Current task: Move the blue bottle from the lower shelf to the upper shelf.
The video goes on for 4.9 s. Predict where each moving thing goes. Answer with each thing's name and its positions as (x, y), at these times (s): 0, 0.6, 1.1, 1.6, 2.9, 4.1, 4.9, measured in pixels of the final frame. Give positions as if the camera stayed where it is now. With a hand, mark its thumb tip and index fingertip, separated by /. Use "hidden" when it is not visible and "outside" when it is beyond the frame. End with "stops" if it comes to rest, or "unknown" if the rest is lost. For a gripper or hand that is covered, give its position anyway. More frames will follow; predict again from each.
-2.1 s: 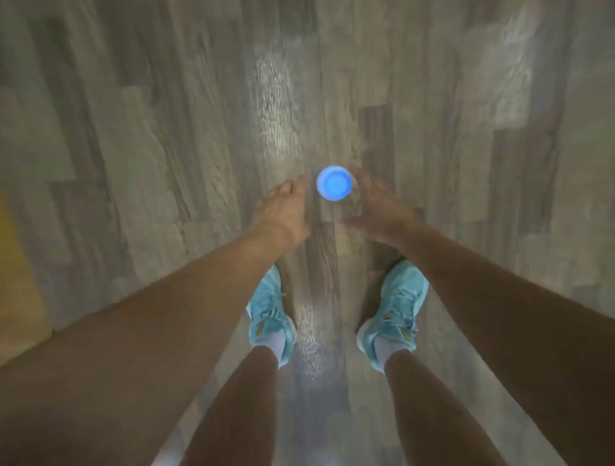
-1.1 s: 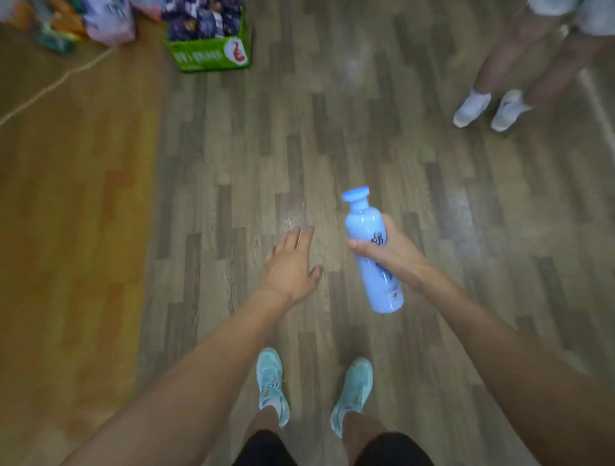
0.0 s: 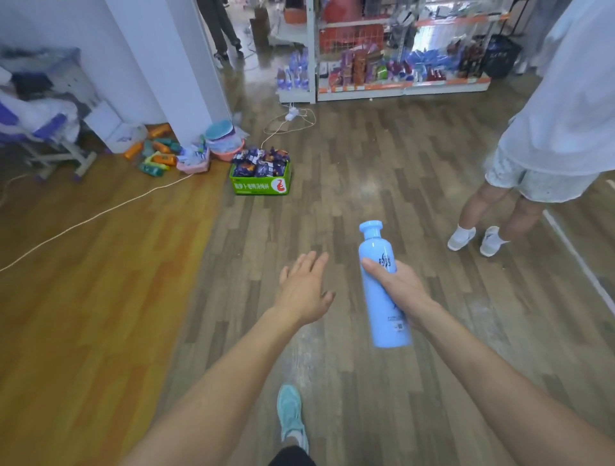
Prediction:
large blue bottle: (384, 286) (342, 173) (357, 95) (369, 56) outside outside outside
left hand: (332, 288)/(322, 249) (296, 173)/(291, 149) (320, 107)/(311, 92) (339, 64)/(335, 53) outside outside outside
right hand: (361, 262)/(370, 273) (323, 151)/(335, 165) (342, 78)/(351, 90) (358, 42)/(364, 50) outside outside outside

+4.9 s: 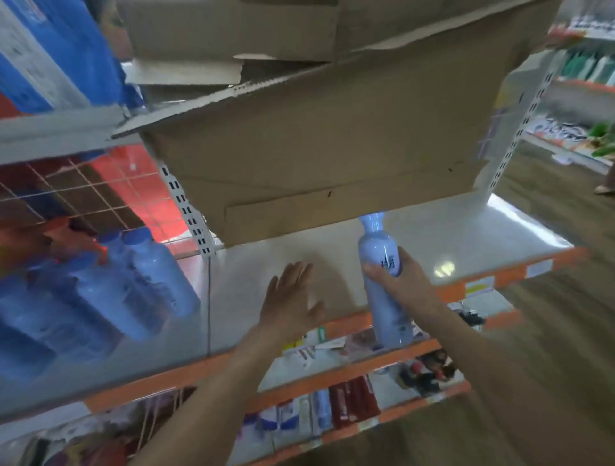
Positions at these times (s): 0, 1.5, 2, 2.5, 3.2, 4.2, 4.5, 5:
large blue bottle: (383, 282) (464, 180) stops
large blue bottle: (115, 298) (115, 298) (115, 298) (115, 298) (115, 298) (168, 273) (275, 237) (430, 203)
large blue bottle: (163, 274) (163, 274) (163, 274) (163, 274) (163, 274) (213, 255) (320, 231) (478, 207)
left hand: (323, 298)/(309, 259) (434, 219)/(416, 198) (420, 222)/(399, 201) (331, 256)/(306, 235) (144, 325)/(90, 313) (188, 274)/(155, 271) (292, 248)/(270, 234) (444, 214)/(428, 204)
right hand: (363, 264)/(373, 258) (454, 184)/(459, 171) (459, 212)/(464, 192) (373, 243)/(375, 215) (174, 287)/(170, 246) (201, 267)/(203, 244) (305, 242)/(316, 219) (466, 208)/(484, 202)

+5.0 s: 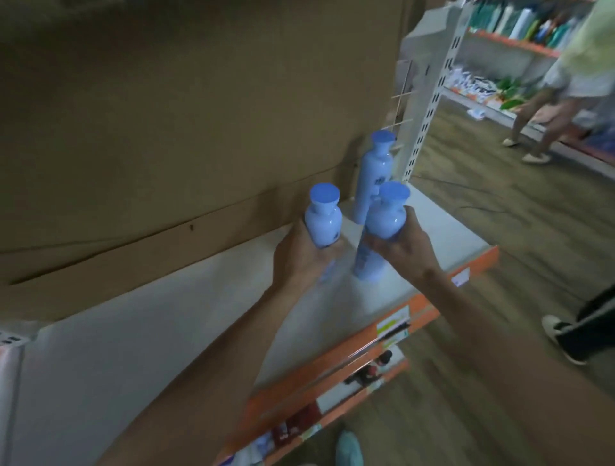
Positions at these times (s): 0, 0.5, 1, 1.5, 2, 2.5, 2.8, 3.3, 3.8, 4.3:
large blue bottle: (324, 229) (355, 187) stops
large blue bottle: (381, 231) (409, 185) (405, 168) stops
left hand: (341, 245)/(321, 233) (375, 196)/(348, 179) (371, 189)/(342, 173) (362, 215)/(333, 187) (254, 278)/(220, 248) outside outside outside outside outside
right hand: (366, 238)/(388, 223) (395, 193)/(413, 176) (390, 175)/(404, 160) (398, 223)/(415, 194) (279, 275)/(273, 234) outside outside outside outside outside

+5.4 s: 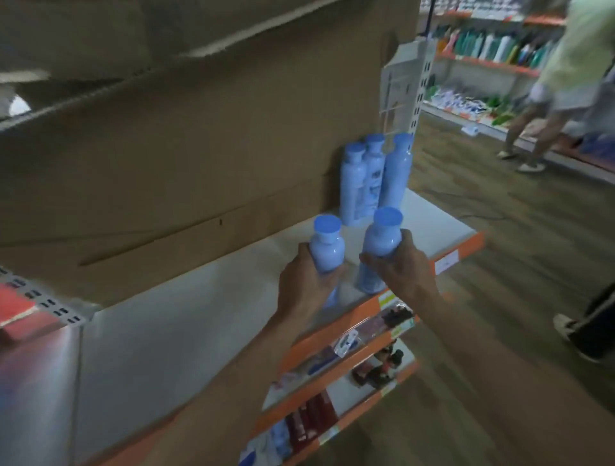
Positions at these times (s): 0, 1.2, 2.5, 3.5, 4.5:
large blue bottle: (328, 258) (384, 186) hidden hidden hidden
large blue bottle: (380, 250) (413, 191) hidden hidden hidden
left hand: (349, 265)/(319, 253) (394, 203)/(368, 191) outside outside outside
right hand: (362, 254)/(389, 243) (400, 200)/(414, 189) outside outside outside

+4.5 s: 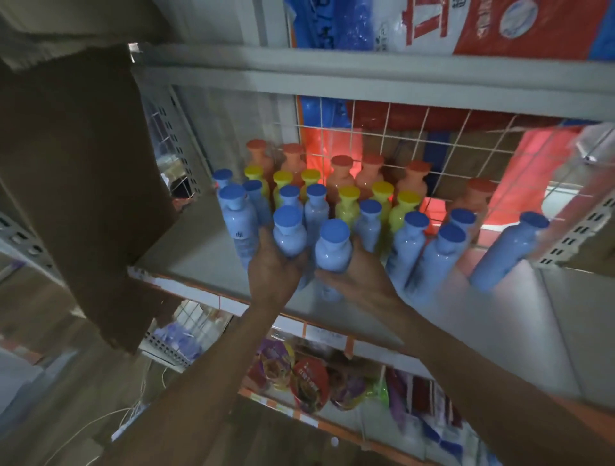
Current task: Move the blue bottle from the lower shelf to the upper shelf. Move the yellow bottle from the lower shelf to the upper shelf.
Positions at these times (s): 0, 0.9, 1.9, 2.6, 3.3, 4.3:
large blue bottle: (291, 244) outside outside outside outside hidden
large blue bottle: (332, 258) outside outside outside outside hidden
left hand: (306, 247)/(281, 232) outside outside outside outside outside/(445, 419)
right hand: (316, 270)/(333, 248) outside outside outside outside (582, 447)/(557, 384)

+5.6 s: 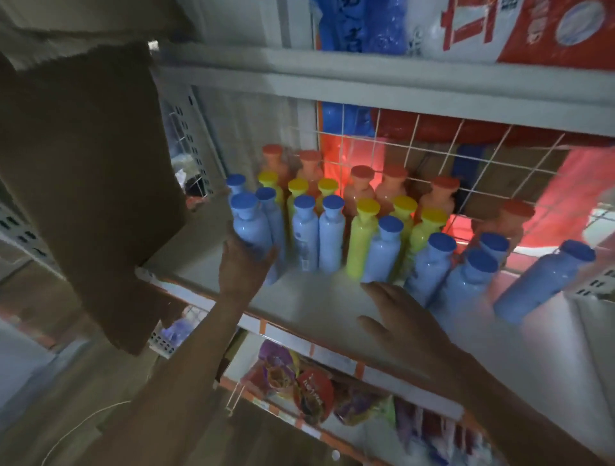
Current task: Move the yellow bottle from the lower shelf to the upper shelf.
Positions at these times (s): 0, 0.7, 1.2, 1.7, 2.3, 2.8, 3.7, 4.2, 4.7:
large blue bottle: (254, 235) (295, 257) (358, 277) (360, 279) (431, 305) outside hidden outside outside
slim blue bottle: (273, 223) (273, 223) (272, 224) (265, 241) (331, 287) (564, 382) outside outside outside
left hand: (278, 250)/(248, 235) (317, 265)/(301, 248) (284, 223)/(260, 210) (276, 238)/(267, 225) (348, 274)/(336, 265) outside/(595, 369) outside outside outside
right hand: (360, 316)/(364, 286) (303, 275)/(311, 246) (345, 286)/(375, 255) (342, 289)/(372, 258) (403, 305)/(441, 276) outside outside outside outside

